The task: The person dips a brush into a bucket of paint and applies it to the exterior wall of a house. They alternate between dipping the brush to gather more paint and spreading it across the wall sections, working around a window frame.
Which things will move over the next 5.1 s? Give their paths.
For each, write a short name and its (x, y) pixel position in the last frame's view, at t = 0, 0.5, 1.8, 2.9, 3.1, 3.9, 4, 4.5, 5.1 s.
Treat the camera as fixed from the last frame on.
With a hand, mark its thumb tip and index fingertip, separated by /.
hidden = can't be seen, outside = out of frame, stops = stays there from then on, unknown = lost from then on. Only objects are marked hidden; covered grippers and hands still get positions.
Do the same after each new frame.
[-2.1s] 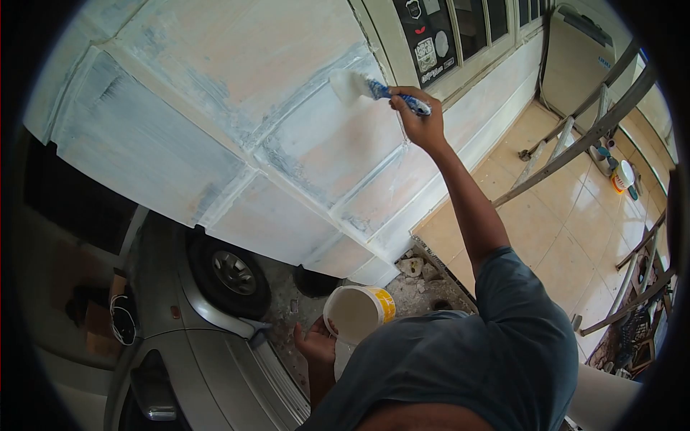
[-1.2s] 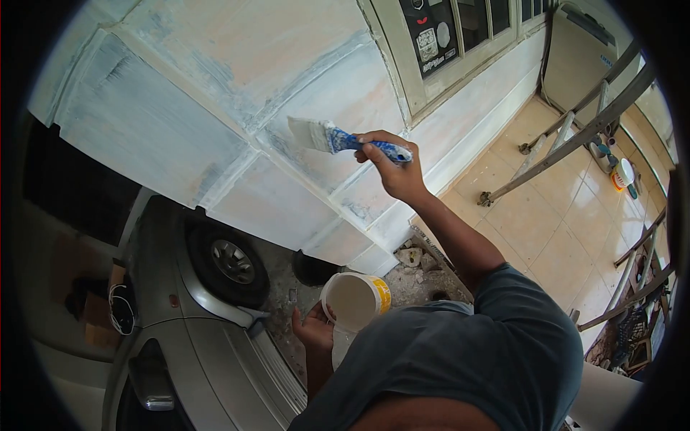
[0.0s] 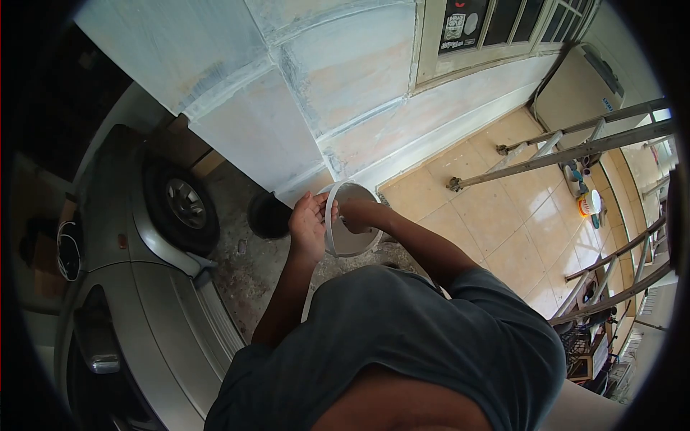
blue-handled paintbrush: (341, 218) (374, 200) (451, 72) (409, 82) (339, 100) (345, 125) (353, 133) (377, 160) (340, 216)
white paint bucket with yellow label: (351, 220) (338, 221) (321, 246) (334, 245) (330, 248) (332, 248) (333, 247) (336, 237) (356, 212)
left hand: (303, 193)/(330, 195) (287, 193)/(320, 194) (255, 240)/(287, 236) (271, 238)/(298, 237) (271, 239)/(298, 237) (268, 241)/(296, 239) (270, 240)/(298, 237) (271, 226)/(300, 225) (296, 192)/(326, 192)
right hand: (350, 225)/(352, 223) (392, 181)/(388, 183) (455, 84)/(455, 80) (412, 98)/(413, 92) (353, 117)/(352, 111) (358, 132)/(354, 130) (363, 138)/(360, 135) (392, 151)/(388, 153) (349, 226)/(348, 224)

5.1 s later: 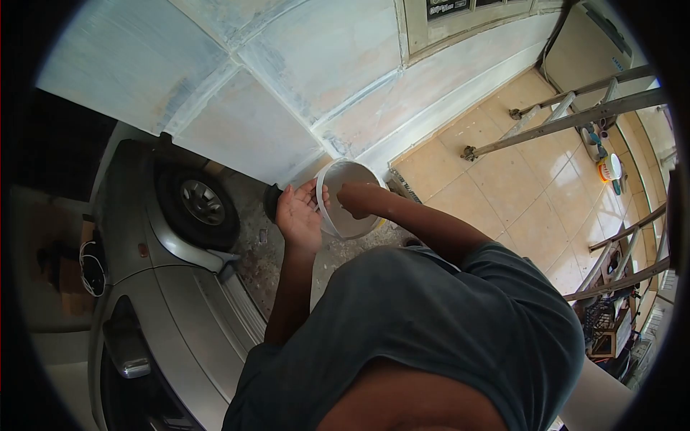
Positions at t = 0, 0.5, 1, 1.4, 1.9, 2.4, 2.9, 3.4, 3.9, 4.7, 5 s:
blue-handled paintbrush: (342, 201) (357, 202) (376, 173) (380, 91) (418, 64) (346, 118) (432, 55) (341, 91) (412, 29) (428, 10) (402, 22)
white paint bucket with yellow label: (350, 199) (353, 210) (342, 200) (345, 193) (329, 223) (333, 219) (343, 230) (336, 221) (339, 234) (339, 230) (345, 237)
left hand: (284, 187)/(318, 181) (291, 186)/(326, 183) (278, 185)/(312, 178) (275, 186)/(309, 181) (260, 222)/(291, 215) (262, 228)/(294, 220) (270, 230)/(301, 223) (267, 226)/(298, 219) (268, 235)/(299, 227) (269, 236)/(298, 229) (276, 233)/(306, 227)
right hand: (352, 210)/(352, 209) (358, 198)/(361, 195) (397, 156)/(392, 157) (400, 99)/(397, 95) (423, 77)/(425, 73) (367, 122)/(364, 117) (433, 67)/(435, 63) (359, 100)/(358, 94) (418, 43)/(420, 39) (437, 19)/(436, 16) (414, 37)/(415, 31)

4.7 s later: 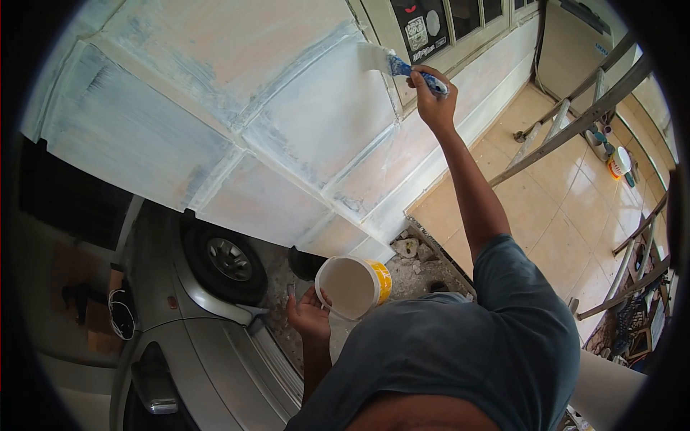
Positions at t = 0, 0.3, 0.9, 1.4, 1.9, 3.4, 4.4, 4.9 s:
blue-handled paintbrush: (401, 68) (379, 88) (358, 120) (394, 157) (351, 192) (381, 246) (361, 258) (385, 241)
white paint bucket with yellow label: (351, 287) (357, 292) (355, 284) (358, 287) (363, 286) (357, 274) (344, 275) (339, 273)
left hand: (288, 295)/(315, 288) (294, 292)/(322, 285) (293, 292)/(320, 285) (293, 295)/(321, 286) (299, 290)/(326, 285) (305, 275)/(329, 269) (294, 271)/(321, 261) (290, 270)/(316, 259)
right hand: (411, 76)/(410, 72) (392, 100)/(392, 94) (368, 135)/(368, 130) (403, 167)/(402, 163) (363, 201)/(360, 196) (393, 236)/(390, 235) (366, 247)/(366, 245) (394, 221)/(394, 223)

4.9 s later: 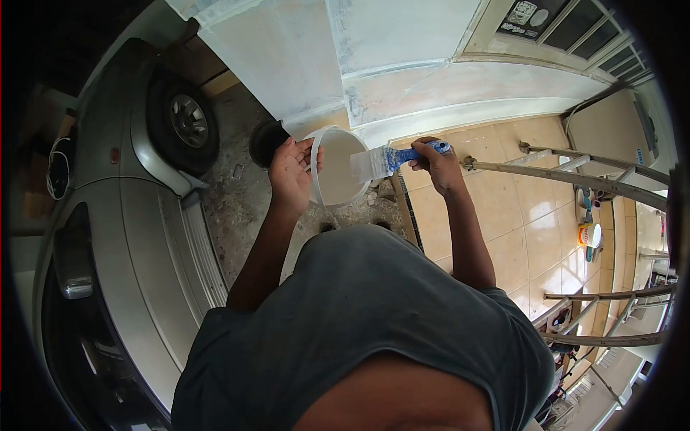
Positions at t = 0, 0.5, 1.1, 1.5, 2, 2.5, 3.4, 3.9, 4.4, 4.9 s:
blue-handled paintbrush: (397, 157) (398, 129) outside (492, 13) (496, 30) (416, 13) (410, 43) (425, 34) (483, 56) (394, 60)
white paint bucket with yellow label: (339, 167) (347, 167) (338, 182) (331, 188) (337, 192) (338, 188) (347, 186) (336, 188) (342, 188) (350, 188)
left hand: (285, 140)/(315, 140) (281, 136)/(317, 137) (268, 156)/(304, 157) (262, 168)/(296, 168) (268, 172)/(299, 173) (266, 173)/(302, 173) (278, 167)/(310, 169) (271, 170)/(301, 173) (275, 168)/(305, 171) (278, 170)/(309, 173)
right hand: (419, 143)/(415, 144) (428, 121)/(421, 121) (409, 11)/(408, 6) (496, 30)/(499, 25) (499, 47)/(500, 42) (431, 29)/(431, 25) (430, 57)/(428, 53) (437, 49)/(439, 44) (489, 72)/(489, 68) (404, 74)/(404, 69)

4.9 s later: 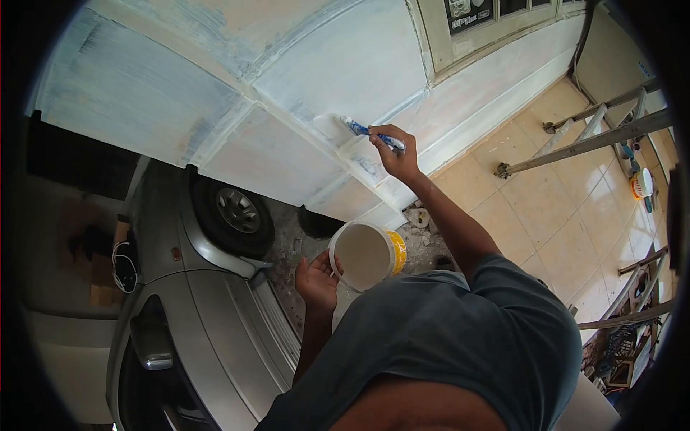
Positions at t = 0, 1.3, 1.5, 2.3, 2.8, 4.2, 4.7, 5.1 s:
blue-handled paintbrush: (360, 129) (423, 111) (456, 98) (424, 88) (403, 90) (443, 213) (431, 252) (406, 298)
white paint bucket with yellow label: (365, 255) (365, 260) (360, 265) (372, 254) (362, 259) (381, 265) (389, 289) (372, 330)
left hand: (299, 258)/(329, 252) (295, 267)/(326, 259) (295, 268)/(325, 260) (300, 258)/(331, 253) (301, 257)/(330, 252) (340, 257)/(357, 253) (341, 276)/(360, 273) (336, 309)/(357, 310)
right hand: (374, 138)/(372, 133) (433, 120)/(433, 116) (460, 111)/(461, 107) (437, 99)/(435, 96) (411, 109)/(412, 104) (467, 206)/(464, 204) (451, 240)/(449, 238) (428, 290)/(426, 288)

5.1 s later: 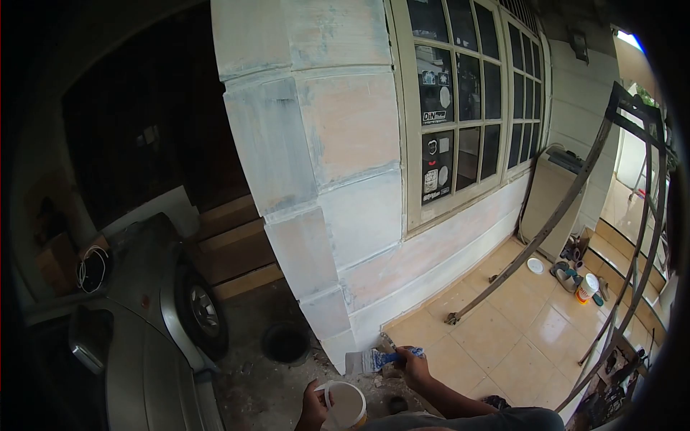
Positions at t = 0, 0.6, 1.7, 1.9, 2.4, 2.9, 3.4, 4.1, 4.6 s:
blue-handled paintbrush: (383, 359) (376, 354) (401, 301) (393, 298) (388, 303) (391, 302) (391, 299) (388, 299) (394, 298)
white paint bucket with yellow label: (343, 406) (338, 403) (379, 335) (367, 340) (360, 340) (366, 334) stops
left hand: (313, 380)/(330, 388) (311, 386)/(326, 394) (355, 317)/(365, 329) (347, 322)/(356, 333) (341, 322)/(350, 332) (345, 320)/(350, 324) (346, 318)/(350, 323) (345, 316)/(350, 322) (342, 314)/(357, 326)
right hand: (400, 350)/(398, 350) (392, 344)/(391, 346) (415, 293)/(412, 294) (408, 291)/(405, 293) (401, 295)/(400, 297) (404, 295)/(402, 296) (404, 292)/(402, 293) (401, 292)/(400, 293) (408, 291)/(406, 292)

